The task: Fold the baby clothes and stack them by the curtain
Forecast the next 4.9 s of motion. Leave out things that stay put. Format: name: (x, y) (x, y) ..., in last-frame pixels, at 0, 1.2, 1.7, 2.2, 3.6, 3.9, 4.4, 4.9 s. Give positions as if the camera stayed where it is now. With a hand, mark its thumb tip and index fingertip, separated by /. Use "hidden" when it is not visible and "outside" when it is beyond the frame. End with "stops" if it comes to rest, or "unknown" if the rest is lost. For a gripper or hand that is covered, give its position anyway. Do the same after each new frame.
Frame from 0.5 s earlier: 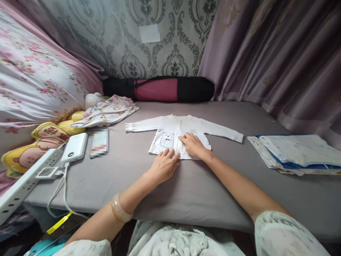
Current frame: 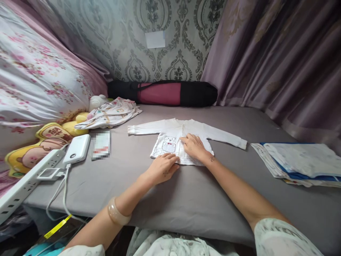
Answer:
white long-sleeved baby shirt: (181, 139) (181, 139) (181, 139) (181, 139) (189, 139) (189, 137) (189, 139) (185, 141)
left hand: (178, 166)/(180, 161) (176, 142)/(172, 134) (188, 140)/(188, 134) (199, 140)/(198, 138) (207, 138)/(205, 126) (207, 140)/(205, 125) (189, 119)/(187, 123) (185, 128)/(182, 124)
right hand: (185, 143)/(179, 140) (185, 141)/(188, 133) (197, 132)/(198, 126) (213, 128)/(211, 127) (233, 117)/(236, 118) (227, 117)/(230, 116) (210, 117)/(210, 116) (221, 119)/(215, 120)

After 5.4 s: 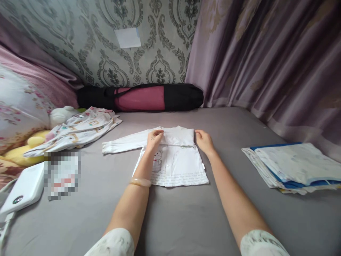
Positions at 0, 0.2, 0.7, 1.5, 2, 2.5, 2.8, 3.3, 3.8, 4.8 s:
left hand: (163, 134)/(164, 132) (163, 137)/(164, 132) (160, 139)/(164, 131) (162, 138)/(165, 135) (153, 134)/(155, 130) (151, 133)/(152, 130) (151, 133)/(152, 130) (148, 132)/(149, 128) (141, 132)/(142, 130) (132, 135)/(133, 133)
right hand: (197, 134)/(193, 131) (189, 139)/(187, 133) (188, 141)/(188, 133) (180, 138)/(185, 131) (163, 141)/(162, 133) (156, 142)/(158, 134) (154, 144)/(157, 135) (175, 134)/(178, 128) (180, 134)/(184, 128) (173, 133)/(177, 127)

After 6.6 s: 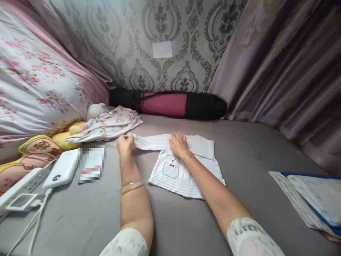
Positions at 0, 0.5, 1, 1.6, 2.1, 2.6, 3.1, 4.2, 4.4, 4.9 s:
right hand: (170, 140)/(170, 135) (162, 146)/(165, 138) (160, 149)/(165, 134) (191, 138)/(187, 141) (194, 137)/(189, 139) (194, 142)/(193, 141) (200, 146)/(201, 145) (186, 147)/(184, 140) (188, 145)/(188, 138) (190, 148)/(188, 141)

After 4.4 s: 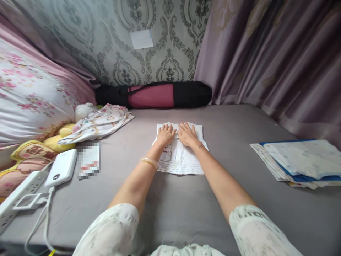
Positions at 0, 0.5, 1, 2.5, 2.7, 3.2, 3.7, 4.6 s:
left hand: (175, 131)/(172, 126) (174, 133)/(171, 127) (170, 132)/(167, 127) (179, 130)/(175, 125) (179, 130)/(175, 125) (174, 134)/(171, 127) (172, 145)/(170, 135) (180, 172)/(182, 157)
right hand: (178, 132)/(178, 126) (180, 134)/(179, 128) (184, 131)/(186, 126) (181, 129)/(183, 124) (181, 129)/(183, 124) (176, 135)/(175, 129) (186, 144)/(185, 135) (186, 173)/(181, 160)

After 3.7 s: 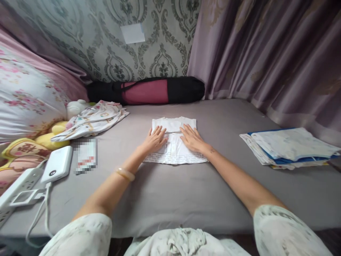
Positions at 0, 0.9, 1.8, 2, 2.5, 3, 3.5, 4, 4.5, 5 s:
white long-sleeved baby shirt: (174, 140) (174, 140) (174, 140) (175, 140) (175, 141) (174, 140) (175, 131) (176, 128) stops
left hand: (167, 138)/(165, 129) (175, 162)/(177, 149) (147, 161)/(153, 157) (146, 161)/(153, 159) (145, 156)/(153, 151) (147, 149)/(150, 147) (150, 130)/(152, 129) (152, 120)/(153, 118) (154, 122)/(152, 122) (152, 122)/(153, 122)
right hand: (181, 137)/(180, 128) (181, 163)/(176, 152) (208, 162)/(202, 156) (208, 161)/(200, 157) (206, 158)/(202, 157) (207, 149)/(200, 147) (201, 132)/(196, 130) (198, 123)/(193, 121) (196, 121)/(196, 123) (198, 120)/(198, 121)

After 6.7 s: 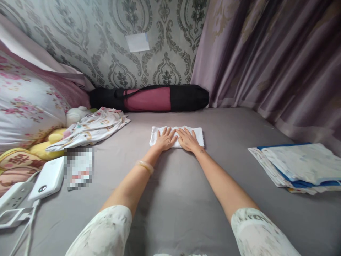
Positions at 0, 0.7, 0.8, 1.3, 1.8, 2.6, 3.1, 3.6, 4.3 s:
left hand: (177, 137)/(175, 130) (177, 137)/(170, 129) (177, 137)/(170, 129) (176, 137)/(167, 129) (171, 137)/(165, 130) (165, 135)/(160, 129) (166, 136)/(159, 129) (166, 135)/(160, 130) (181, 137)/(174, 130)
right hand: (179, 138)/(176, 130) (179, 137)/(181, 129) (179, 136)/(183, 128) (181, 135)/(185, 129) (186, 135)/(190, 129) (189, 135)/(194, 128) (189, 135)/(194, 129) unknown

